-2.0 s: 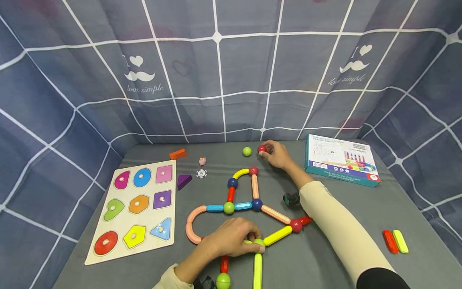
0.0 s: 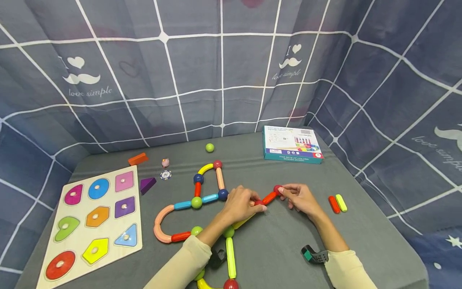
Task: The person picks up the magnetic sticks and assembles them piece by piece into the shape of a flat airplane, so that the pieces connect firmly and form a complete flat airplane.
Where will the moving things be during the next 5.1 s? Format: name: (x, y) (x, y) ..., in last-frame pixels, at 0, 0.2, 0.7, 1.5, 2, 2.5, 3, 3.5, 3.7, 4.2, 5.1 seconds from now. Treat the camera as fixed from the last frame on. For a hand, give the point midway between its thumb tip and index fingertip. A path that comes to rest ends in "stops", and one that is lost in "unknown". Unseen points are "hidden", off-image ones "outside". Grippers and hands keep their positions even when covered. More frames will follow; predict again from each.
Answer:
short red magnetic stick: (334, 204) (334, 204) (334, 203) (274, 214) (267, 213) stops
green magnetic ball: (209, 148) (209, 148) (209, 148) (209, 148) (209, 148) (209, 148) (209, 148) (215, 148) (220, 149) (241, 158) (280, 214)
right hand: (280, 191) (297, 190) (335, 208) (275, 220) (271, 209) (236, 154) (210, 149) (213, 151) (218, 152) (238, 160) (279, 218)

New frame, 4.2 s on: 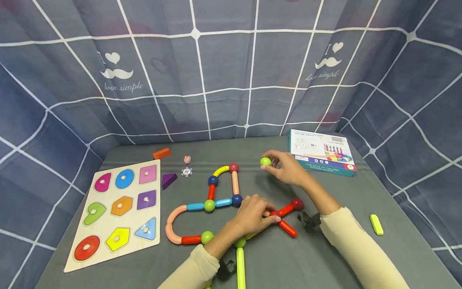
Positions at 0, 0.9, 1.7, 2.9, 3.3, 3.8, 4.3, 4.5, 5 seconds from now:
green magnetic ball: (265, 163) (304, 229) (301, 238) (303, 234) stops
short lime magnetic stick: (376, 224) (376, 224) (376, 224) (351, 217) (310, 216) (302, 215) stops
left hand: (278, 218) (279, 220) (278, 218) (277, 219) (278, 219) (277, 219) (279, 218) (276, 216) (202, 202)
right hand: (261, 165) (302, 232) (300, 242) (350, 217) (308, 216) (299, 216) (300, 220) stops

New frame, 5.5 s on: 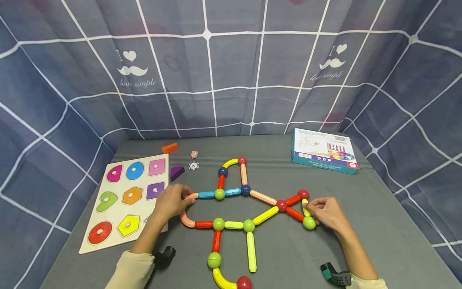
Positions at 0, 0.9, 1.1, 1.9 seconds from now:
red magnetic ball: (304, 195) (307, 184) stops
short red magnetic stick: (295, 214) (299, 201) stops
green magnetic ball: (309, 223) (312, 209) stops
short lime magnetic stick: (306, 208) (309, 196) stops
magnetic stick airplane assembly: (234, 209) (240, 195) stops
left hand: (190, 200) (222, 211) (239, 258) (243, 270)
right hand: (306, 209) (310, 197) (310, 197) (259, 237)

